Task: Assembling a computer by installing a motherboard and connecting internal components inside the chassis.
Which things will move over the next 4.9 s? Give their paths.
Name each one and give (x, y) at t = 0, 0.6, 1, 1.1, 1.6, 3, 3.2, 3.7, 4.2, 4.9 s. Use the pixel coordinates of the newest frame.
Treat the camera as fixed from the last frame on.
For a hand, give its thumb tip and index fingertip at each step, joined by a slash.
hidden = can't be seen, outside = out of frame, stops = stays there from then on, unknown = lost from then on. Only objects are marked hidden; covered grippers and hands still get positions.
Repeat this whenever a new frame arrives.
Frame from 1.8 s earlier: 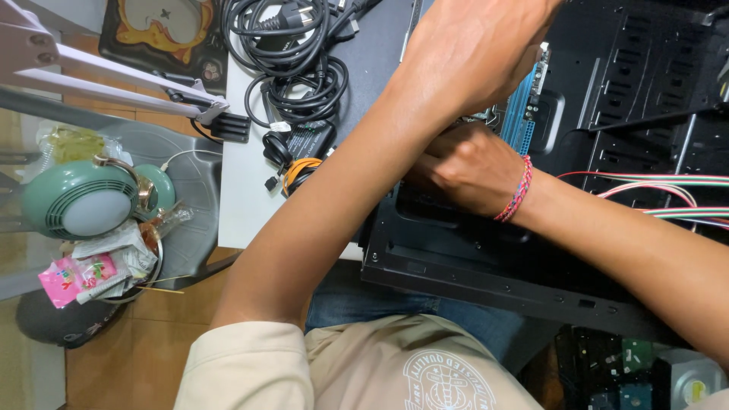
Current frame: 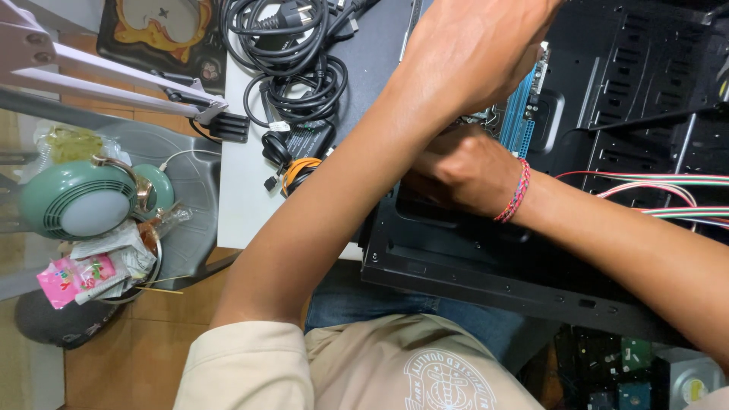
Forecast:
left hand: (534, 39)/outside (532, 36)/outside (534, 30)/(541, 3) (534, 29)/(541, 2) (532, 35)/outside (529, 34)/outside (527, 31)/outside (534, 26)/outside (531, 29)/outside (530, 31)/outside
right hand: (428, 175)/(401, 159) (419, 178)/(402, 162) (423, 174)/(402, 160) (429, 180)/(411, 163) (419, 183)/(403, 162) (418, 179)/(398, 162) (411, 188)/(391, 165) (441, 170)/(390, 159) (422, 182)/(407, 168) (411, 185)/(395, 162)

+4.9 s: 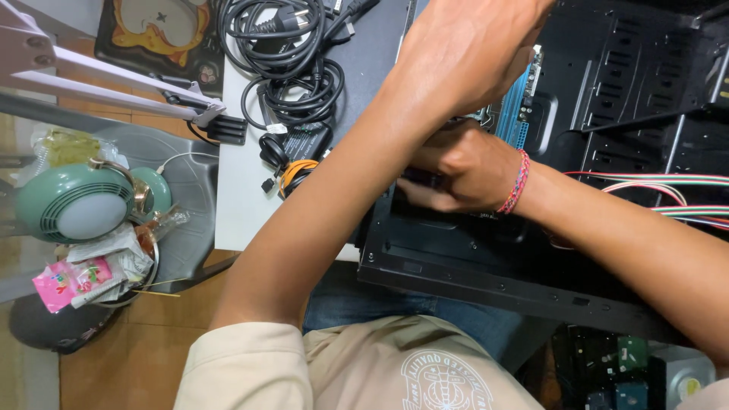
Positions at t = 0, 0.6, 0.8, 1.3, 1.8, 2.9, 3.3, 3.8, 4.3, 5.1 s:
blue-handled screwdriver: hidden hidden hidden hidden hidden (632, 73) (639, 73) (636, 73) (644, 69) (648, 38)
left hand: (523, 36)/outside (523, 35)/outside (524, 34)/(536, 3) (523, 32)/(535, 4) (526, 28)/(534, 4) (550, 55)/(544, 33) (527, 127)/(523, 116) (537, 138)/(524, 138) (530, 146)/(527, 134) (557, 0)/outside
right hand: (409, 186)/(393, 164) (416, 169)/(403, 152) (419, 180)/(401, 167) (419, 187)/(395, 164) (422, 168)/(399, 155) (607, 81)/(633, 66) (614, 68)/(628, 56) (613, 73)/(631, 67) (620, 70)/(636, 57) (629, 47)/outside

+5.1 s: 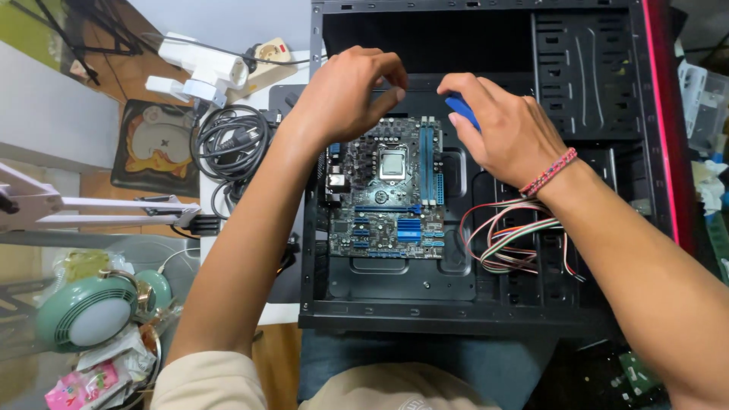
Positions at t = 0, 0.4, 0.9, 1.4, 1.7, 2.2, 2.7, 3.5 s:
blue-handled screwdriver: (461, 110) (459, 120) (458, 131) (470, 127) (469, 135) (465, 139) (465, 145) (452, 190)
left hand: (397, 96)/(393, 88) (366, 111)/(359, 119) (360, 127)/(358, 119) (410, 162)/(403, 125) (431, 203)/(433, 116) (432, 209)/(441, 111) (432, 209)/(441, 112) (413, 191)/(434, 104)
right hand: (453, 118)/(449, 85) (449, 129)/(445, 100) (451, 140)/(447, 118) (458, 139)/(463, 109) (461, 150)/(461, 120) (462, 153)/(459, 122) (462, 158)/(459, 130) (462, 199)/(438, 181)

